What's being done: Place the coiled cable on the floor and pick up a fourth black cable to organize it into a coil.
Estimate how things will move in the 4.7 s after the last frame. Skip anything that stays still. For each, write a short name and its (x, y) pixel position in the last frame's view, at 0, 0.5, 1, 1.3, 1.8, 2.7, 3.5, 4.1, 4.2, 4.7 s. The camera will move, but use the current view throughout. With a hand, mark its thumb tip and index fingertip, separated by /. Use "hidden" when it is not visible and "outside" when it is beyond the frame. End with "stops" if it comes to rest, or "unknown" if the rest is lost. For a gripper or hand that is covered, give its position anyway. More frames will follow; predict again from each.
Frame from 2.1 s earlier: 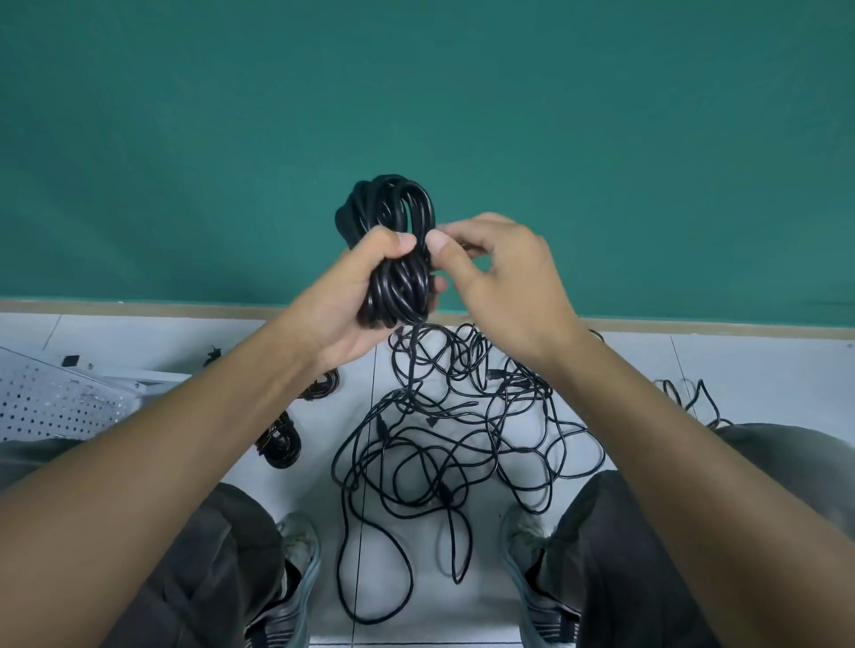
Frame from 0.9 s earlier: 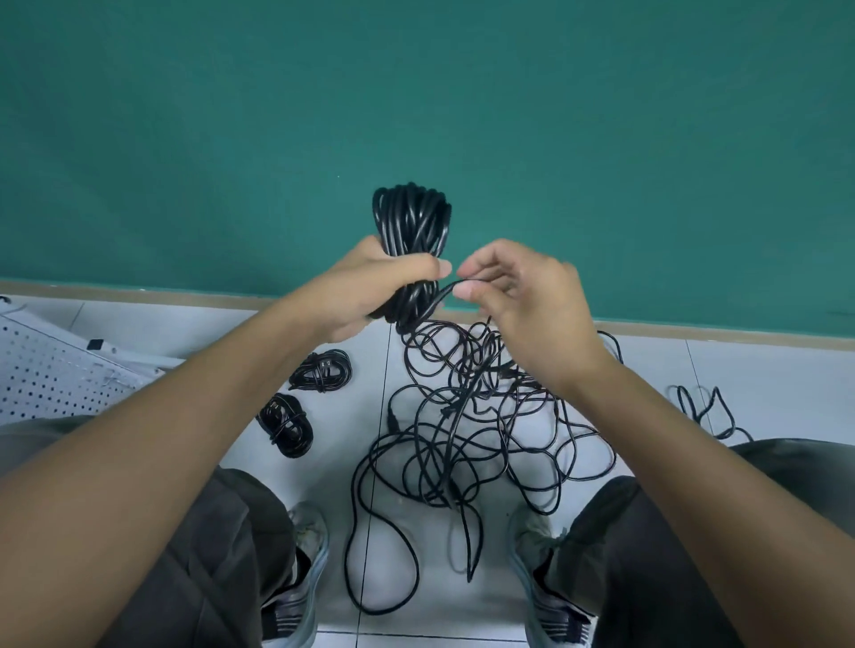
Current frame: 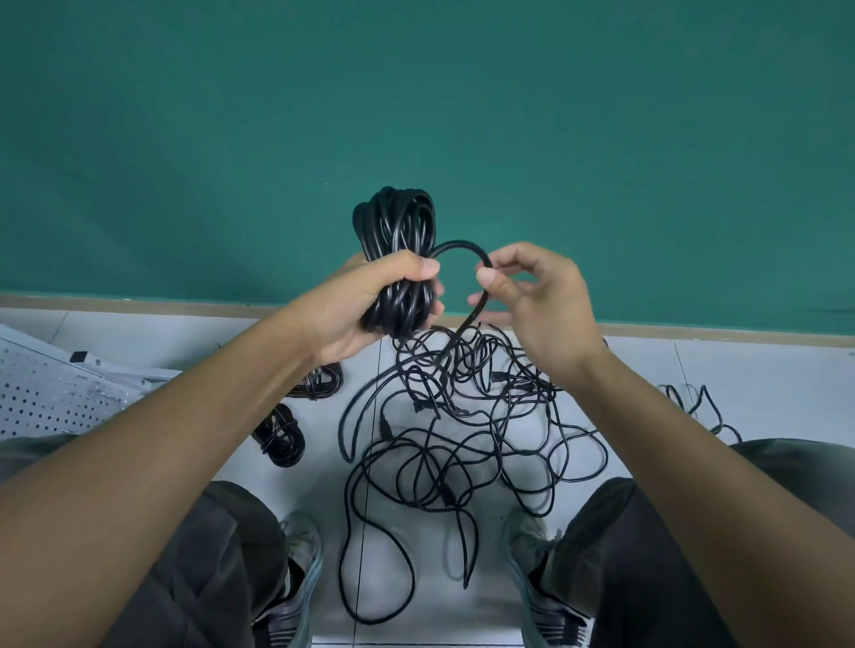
thick black power cable: (398, 259) (423, 273) (402, 255) (350, 240) (398, 264) (382, 250) (435, 268) (404, 252) (388, 249) (333, 305)
left hand: (441, 275)/(440, 282) (464, 290)/(476, 267) (447, 253)/(450, 269) (387, 219)/(386, 234) (437, 277)/(420, 291) (423, 269)/(422, 276) (463, 313)/(482, 270) (463, 275)/(462, 269) (452, 264)/(439, 275) (396, 313)/(379, 319)
right hand: (481, 276)/(481, 281) (477, 243)/(468, 241) (458, 243)/(447, 258) (394, 328)/(379, 361) (442, 302)/(465, 287) (447, 319)/(448, 326) (481, 241)/(483, 240) (469, 231)/(422, 277) (467, 251)/(408, 280) (455, 396)/(437, 367)

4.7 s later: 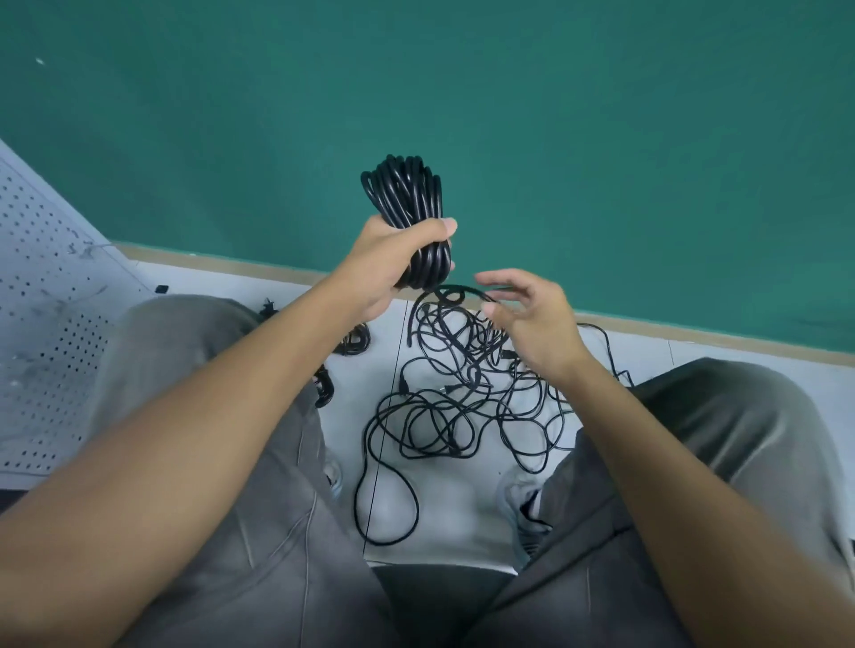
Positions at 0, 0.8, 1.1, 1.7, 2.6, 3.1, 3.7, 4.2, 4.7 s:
thick black power cable: (412, 220) (417, 236) (387, 234) (435, 269) (396, 235) (432, 268) (366, 219) (430, 264) (421, 253)
left hand: (453, 229)/(440, 235) (451, 236)/(452, 255) (422, 223)/(415, 239) (465, 280)/(453, 285) (429, 252)/(427, 259) (457, 296)/(461, 285) (406, 220)/(392, 228) (466, 278)/(456, 281) (459, 266)/(454, 274)
right hand: (483, 305)/(473, 282) (491, 275)/(448, 300) (435, 324)/(435, 318) (483, 291)/(480, 282) (443, 296)/(445, 295) (472, 260)/(469, 261) (413, 313)/(406, 338) (475, 269)/(487, 264) (471, 281)/(469, 281)

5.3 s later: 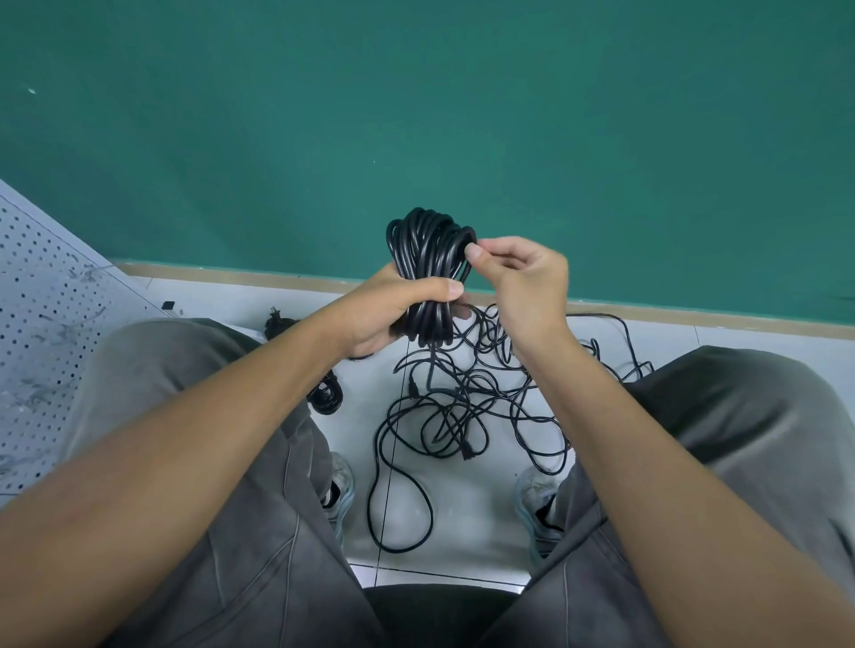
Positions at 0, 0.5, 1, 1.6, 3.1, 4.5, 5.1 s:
thick black power cable: (429, 273) (343, 221) (426, 279) (440, 296) (417, 274) (397, 252) (467, 318)
left hand: (463, 295)/(467, 281) (387, 220)/(370, 227) (467, 281)/(462, 293) (480, 291)/(472, 310) (455, 280)/(461, 294) (430, 261)/(424, 265) (501, 344)/(487, 336)
right hand: (471, 249)/(474, 249) (406, 312)/(396, 345) (456, 267)/(477, 268) (486, 243)/(492, 239) (462, 256)/(413, 281) (504, 263)/(505, 259) (456, 248)/(464, 219)

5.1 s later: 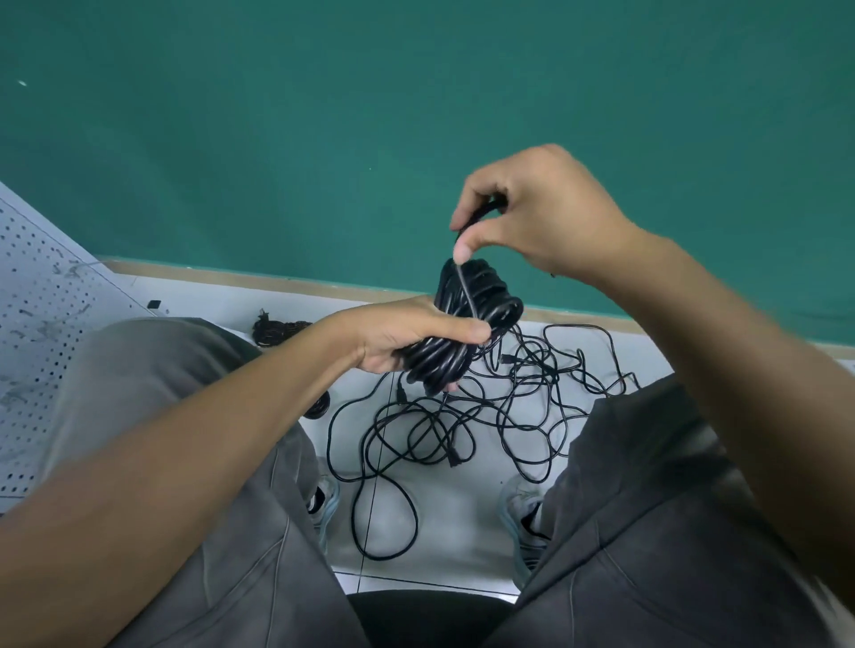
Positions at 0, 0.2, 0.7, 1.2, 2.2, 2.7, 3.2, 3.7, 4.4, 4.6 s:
thick black power cable: (461, 325) (470, 349) (434, 279) (443, 276) (422, 267) (428, 289) (453, 339) (460, 331) (462, 279) (464, 279)
left hand: (494, 351)/(479, 343) (489, 387)/(483, 378) (459, 298)/(485, 316) (453, 258)/(487, 285) (445, 250)/(435, 236) (449, 269)/(436, 267) (470, 337)/(476, 327) (482, 328)/(504, 339) (449, 235)/(479, 255) (437, 239)/(458, 238)
right hand: (452, 256)/(460, 229) (417, 289)/(418, 262) (494, 176)/(386, 274) (471, 266)/(447, 258) (473, 297)/(473, 288) (486, 309)/(472, 313) (481, 308)/(486, 294) (499, 237)/(462, 281) (497, 265)/(469, 251) (498, 258)/(470, 257)

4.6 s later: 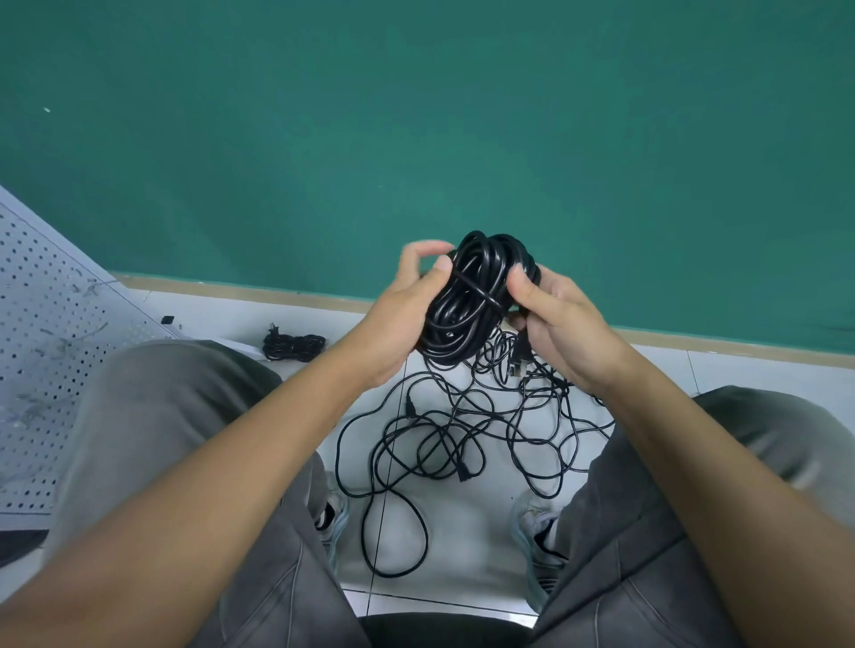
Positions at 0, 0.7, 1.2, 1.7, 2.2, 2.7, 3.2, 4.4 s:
thick black power cable: (474, 298) (469, 288) (446, 288) (436, 303) (449, 316) (443, 299) (447, 299) (479, 321)
left hand: (448, 259)/(468, 258) (511, 312)/(457, 275) (468, 284)/(455, 270) (455, 289)/(450, 289) (467, 294)/(448, 290) (449, 272)/(447, 279) (444, 267)/(451, 276) (457, 289)/(469, 298)
right hand: (508, 278)/(480, 277) (534, 243)/(462, 278) (516, 288)/(507, 269) (521, 315)/(494, 301) (495, 288)/(501, 280) (507, 263)/(525, 219) (493, 281)/(479, 256) (506, 304)/(499, 289)

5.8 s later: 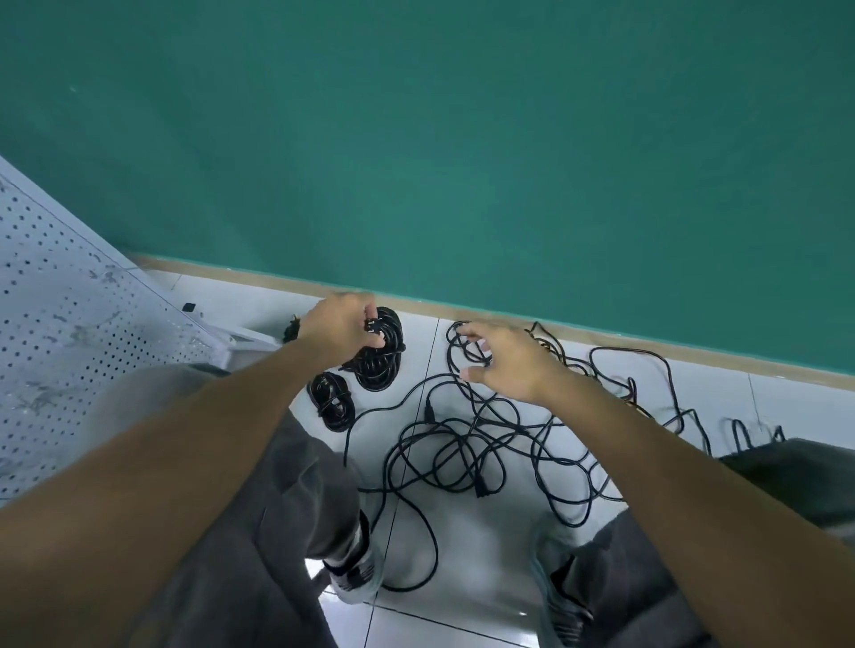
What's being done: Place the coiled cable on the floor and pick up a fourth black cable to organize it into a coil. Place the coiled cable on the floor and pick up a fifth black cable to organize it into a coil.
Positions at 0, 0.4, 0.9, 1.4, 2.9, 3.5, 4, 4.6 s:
thick black power cable: (377, 347) (376, 354) (359, 359) (335, 355) hidden hidden hidden hidden
loose black power cable: (445, 429) (445, 429) (445, 429) (445, 429) (437, 359) (495, 329) (511, 317) (426, 301)
left hand: (384, 338)/(372, 319) (375, 347)/(371, 336) (353, 344)/(345, 341) (334, 340)/(320, 327) (458, 303)/(461, 323) (457, 269)/(478, 273) (513, 342)/(521, 363) (405, 245)/(417, 267)
right hand: (462, 373)/(459, 329) (459, 378)/(459, 335) (451, 393)/(453, 358) (436, 391)/(437, 358) (416, 372)/(450, 285) (463, 327)/(471, 322) (572, 266)/(545, 261) (429, 384)/(411, 391)

